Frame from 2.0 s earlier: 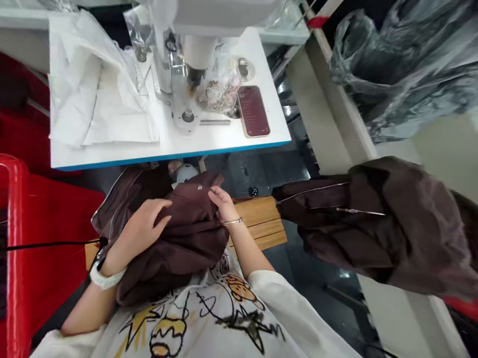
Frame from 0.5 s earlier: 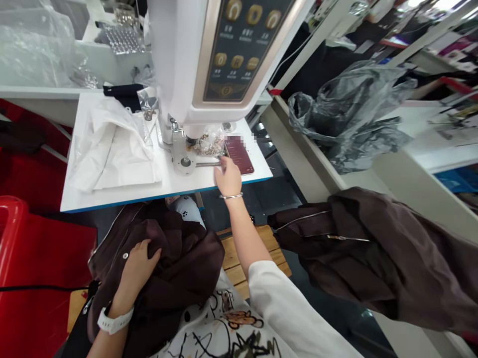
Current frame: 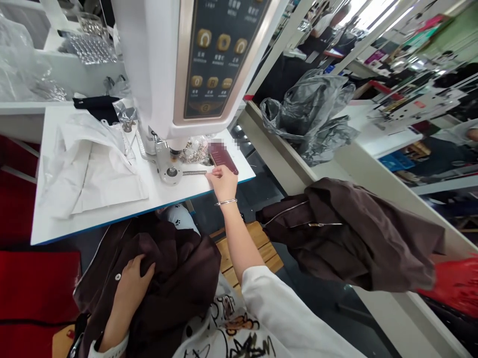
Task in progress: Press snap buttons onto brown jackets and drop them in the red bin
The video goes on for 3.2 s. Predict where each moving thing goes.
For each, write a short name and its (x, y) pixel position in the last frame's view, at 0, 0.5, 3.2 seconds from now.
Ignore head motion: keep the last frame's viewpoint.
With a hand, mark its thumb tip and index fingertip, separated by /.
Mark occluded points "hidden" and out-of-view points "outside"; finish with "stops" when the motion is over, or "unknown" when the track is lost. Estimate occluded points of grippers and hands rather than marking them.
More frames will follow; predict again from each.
brown jacket: (153, 283) (152, 281) (159, 262)
right hand: (207, 174)/(212, 173) (169, 164)/(175, 162) (176, 169)/(176, 164)

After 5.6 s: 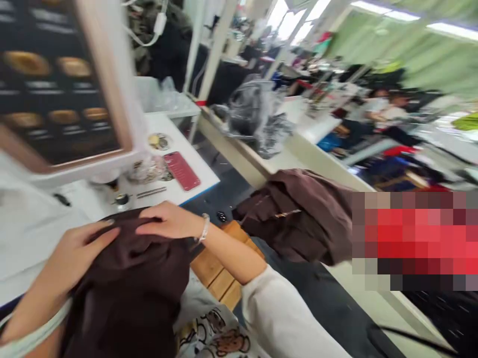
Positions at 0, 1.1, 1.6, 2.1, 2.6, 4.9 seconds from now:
brown jacket: (131, 288) (107, 303) (113, 289) (114, 280) (119, 284) (250, 270)
right hand: (134, 234)/(139, 235) (129, 224)/(135, 227) (125, 205)/(133, 209) (120, 199)/(115, 197) (122, 200)/(123, 200) unknown

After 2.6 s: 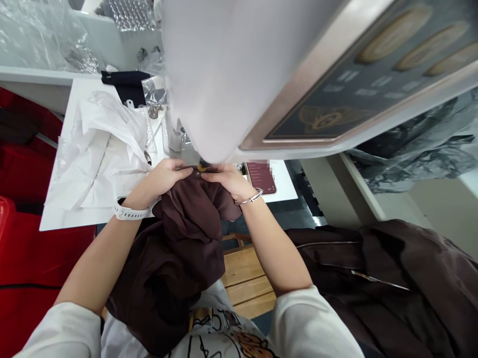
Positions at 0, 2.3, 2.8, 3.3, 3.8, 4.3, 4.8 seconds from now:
brown jacket: (178, 254) (315, 321) (244, 311) (181, 303) (197, 301) (191, 296) (197, 283)
left hand: (195, 169)/(194, 171) (169, 295)/(173, 272) unknown

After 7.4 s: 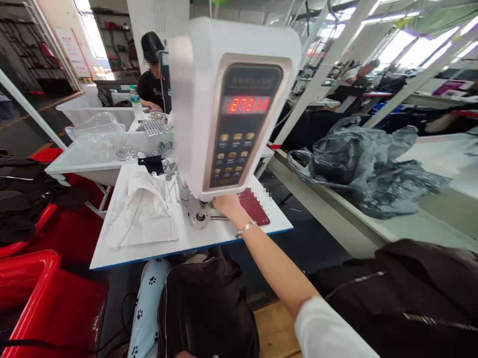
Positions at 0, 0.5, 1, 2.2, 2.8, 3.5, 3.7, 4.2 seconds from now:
brown jacket: hidden hidden (207, 321) (207, 296) (211, 272) (208, 244) stops

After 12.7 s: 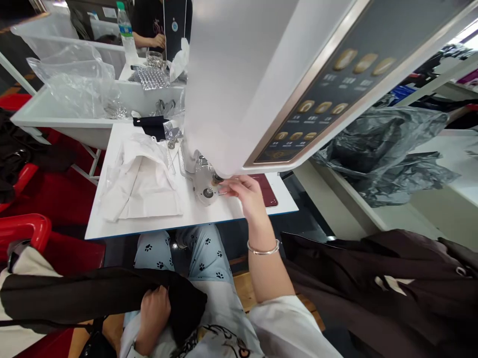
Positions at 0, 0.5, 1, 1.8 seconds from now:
brown jacket: (75, 295) (40, 316) (48, 312) (60, 307)
left hand: (161, 290)/(164, 294) (161, 300)/(166, 294) unknown

